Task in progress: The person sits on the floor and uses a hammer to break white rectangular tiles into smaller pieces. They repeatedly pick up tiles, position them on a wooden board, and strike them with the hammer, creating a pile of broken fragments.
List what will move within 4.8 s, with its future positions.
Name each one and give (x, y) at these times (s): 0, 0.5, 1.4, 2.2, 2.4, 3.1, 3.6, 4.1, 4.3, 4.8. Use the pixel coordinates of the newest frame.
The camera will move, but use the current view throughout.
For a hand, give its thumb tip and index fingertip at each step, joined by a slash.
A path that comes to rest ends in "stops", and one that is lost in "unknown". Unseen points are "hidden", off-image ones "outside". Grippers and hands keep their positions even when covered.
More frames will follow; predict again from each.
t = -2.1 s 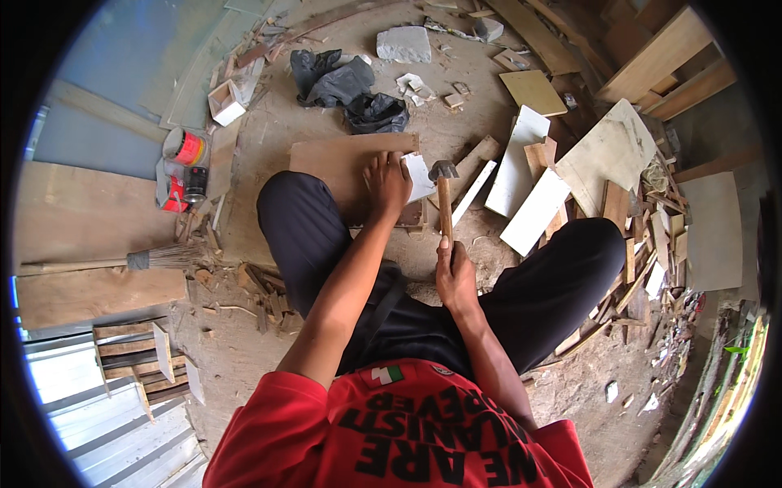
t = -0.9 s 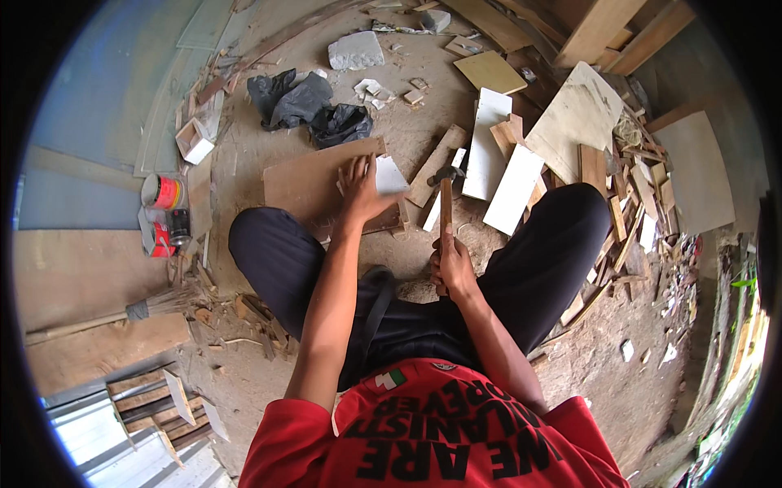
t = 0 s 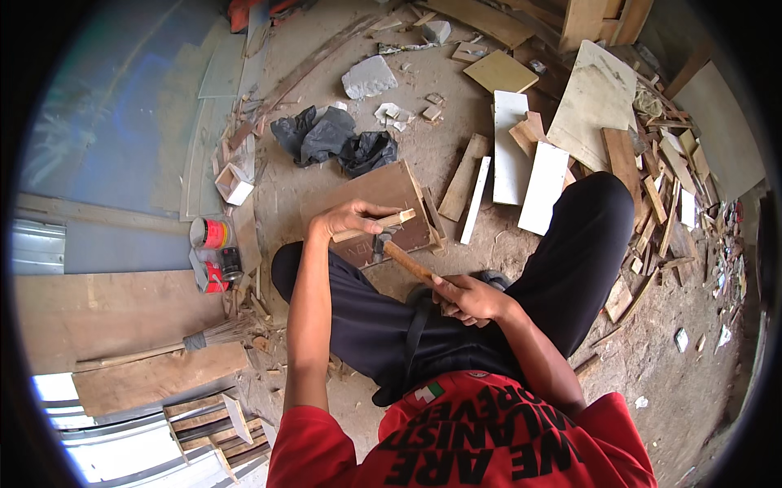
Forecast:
claw hammer with wooden handle: (409, 264) (405, 261) (412, 251) (411, 257) (429, 225) (442, 212) (440, 219) (451, 215) (454, 215) (455, 208)
small square white tile: (375, 226) (370, 222) (375, 214) (375, 214) (378, 198) (377, 214) (377, 214) (377, 214) (377, 214) (406, 214)
left hand: (380, 232)/(396, 214) (370, 232)/(386, 208) (370, 224)/(386, 197) (370, 218)/(392, 198) (374, 196)/(379, 178) (399, 169)/(403, 165) (414, 188)/(413, 188) (356, 130)/(349, 137) (361, 161)/(355, 165) (415, 197)/(409, 191)
right hand: (436, 275)/(443, 306) (432, 274)/(437, 303) (435, 281)/(449, 299) (427, 287)/(443, 301) (433, 261)/(442, 277) (454, 248)/(464, 254) (451, 253)/(464, 256) (459, 244)/(466, 259) (463, 242)/(468, 259) (462, 232)/(460, 254)

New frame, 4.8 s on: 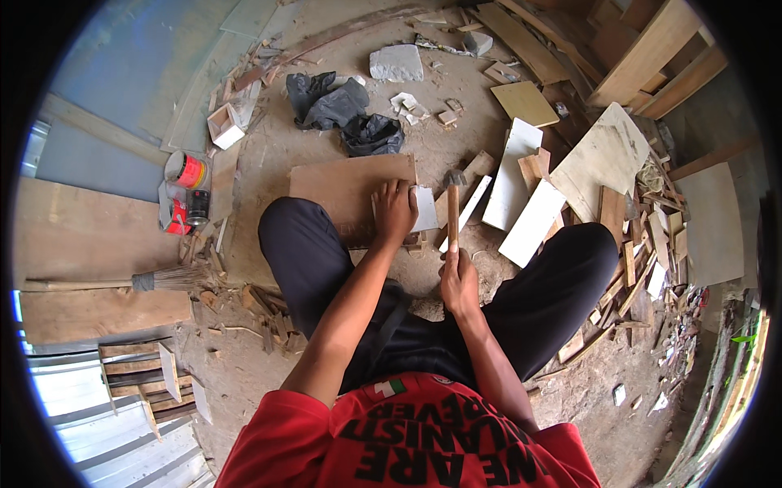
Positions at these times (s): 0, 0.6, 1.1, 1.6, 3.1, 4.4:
claw hammer with wooden handle: (453, 217) (450, 205) (439, 216) (465, 218) (394, 263) (408, 249)
small square white tile: (413, 210) (414, 209) (415, 210) (415, 193) (380, 215) (349, 197)
left hand: (412, 194)/(408, 186) (410, 194)/(409, 185) (410, 194)/(411, 183) (428, 213)/(413, 169) (337, 261)/(383, 198) (325, 210)/(364, 181)
right hand: (454, 243)/(444, 262) (448, 234)/(439, 249) (443, 236)/(441, 249) (465, 243)/(445, 260) (419, 292)/(413, 312) (415, 288)/(418, 304)

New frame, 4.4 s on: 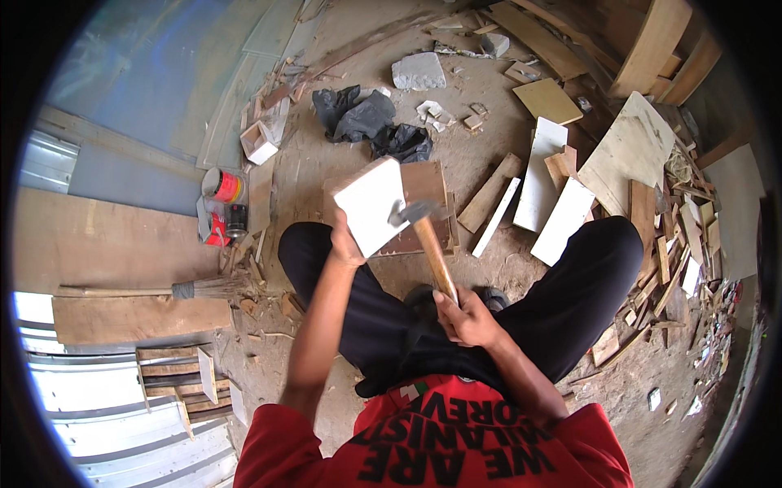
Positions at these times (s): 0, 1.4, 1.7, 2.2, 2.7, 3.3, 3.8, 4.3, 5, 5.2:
claw hammer with wooden handle: (433, 254) (525, 229) (525, 229) (512, 227) (526, 230) (506, 235) (484, 235) (497, 232) (492, 213) (496, 230)
small square white tile: (371, 207) (396, 210) (396, 210) (396, 210) (396, 210) (405, 213) (406, 217) (431, 209) (451, 212) (458, 210)
left hand: (350, 220)/(388, 191) (464, 273)/(458, 265) (472, 270)/(463, 265) (468, 264)/(467, 264) (468, 236)/(462, 238) (412, 188)/(390, 173) (410, 194)/(393, 190) (400, 198)/(400, 187) (425, 185)/(428, 182) (429, 186)/(435, 184)
right hand: (440, 292)/(445, 308) (508, 247)/(509, 263) (508, 250)/(509, 266) (495, 248)/(497, 265) (507, 248)/(508, 264) (485, 254)/(489, 271) (470, 256)/(476, 271) (478, 252)/(483, 268) (491, 207)/(489, 217) (471, 218)/(474, 219)

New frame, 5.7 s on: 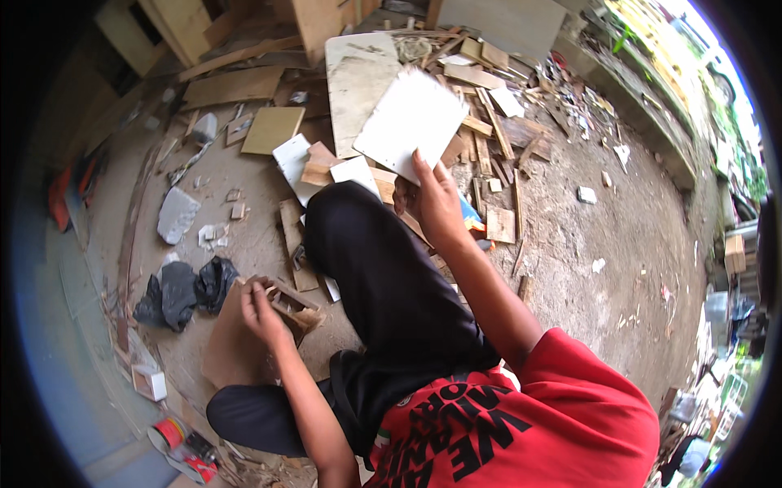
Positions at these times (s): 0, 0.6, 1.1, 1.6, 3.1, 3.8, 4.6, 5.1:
claw hammer with wooden handle: (323, 271) (323, 271) (323, 271) (323, 271) (284, 249) (298, 269) (300, 277) (306, 269)
small square white tile: (411, 124) (382, 138) stops
long rectangular white tile: (356, 177) (356, 177) (365, 200) (240, 94) (245, 366) stops
left hand: (253, 285)/(256, 277) (298, 193)/(305, 186) (288, 194)/(292, 188) (188, 213)/(203, 193) (266, 304)/(249, 306) (258, 296)/(254, 301) stops
right hand: (416, 159)/(403, 166) (397, 189)/(384, 198) (361, 230)/(380, 218) (290, 145)/(292, 133) (290, 268)/(305, 279) (313, 292)/(333, 298) (313, 298)/(335, 303) (319, 285)/(339, 295)

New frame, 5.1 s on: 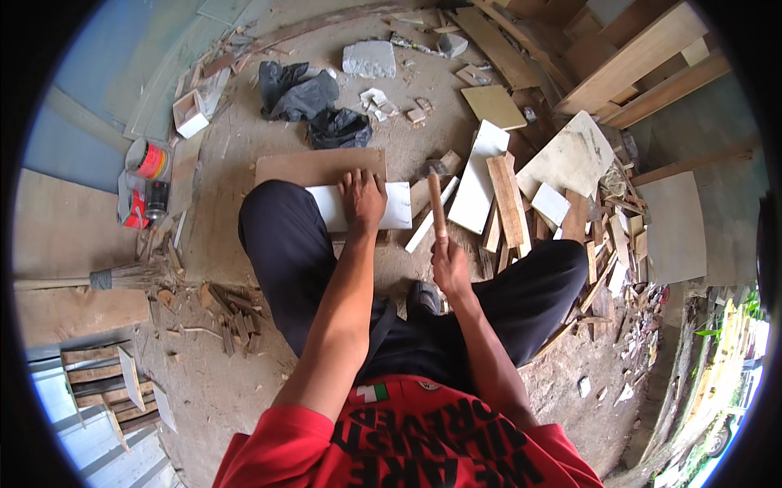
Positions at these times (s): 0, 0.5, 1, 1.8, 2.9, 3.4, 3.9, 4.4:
claw hammer with wooden handle: (437, 210) (435, 193) (438, 184) (428, 211) (422, 199) (430, 188) (420, 204) (429, 200)
right hand: (444, 231)/(438, 252) (443, 224)/(441, 243) (442, 220)/(443, 236) (435, 231)/(437, 250) (423, 238)/(433, 237) (430, 229)/(441, 228) (425, 238)/(436, 241) (431, 237)/(440, 245)

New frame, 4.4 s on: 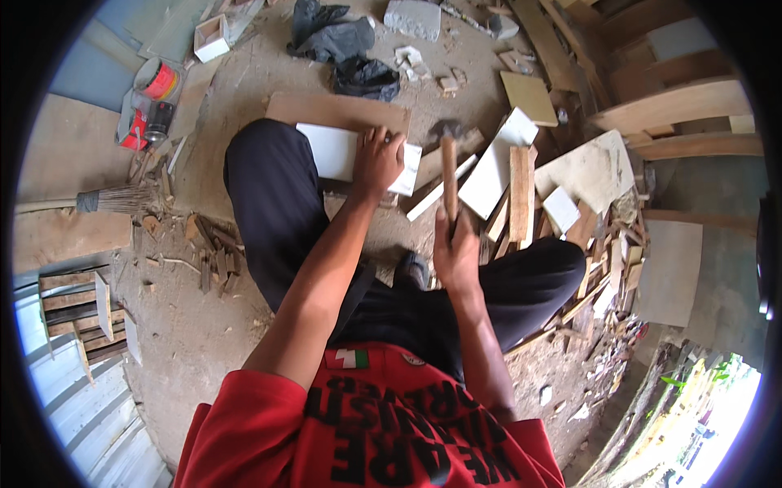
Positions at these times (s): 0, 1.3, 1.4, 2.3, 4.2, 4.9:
claw hammer with wooden handle: (450, 174) (457, 159) (452, 167) (444, 173) stops
left hand: (402, 144)/(401, 139) (402, 141)/(394, 140) (403, 141)/(394, 140) (404, 138)/(396, 136) (397, 136)/(389, 131) (388, 139)/(379, 137)
right hand: (442, 213)/(448, 223) (457, 200)/(446, 212) (449, 205)/(444, 214) (450, 208)/(448, 227) (435, 215)/(439, 231) (437, 215)/(437, 235)

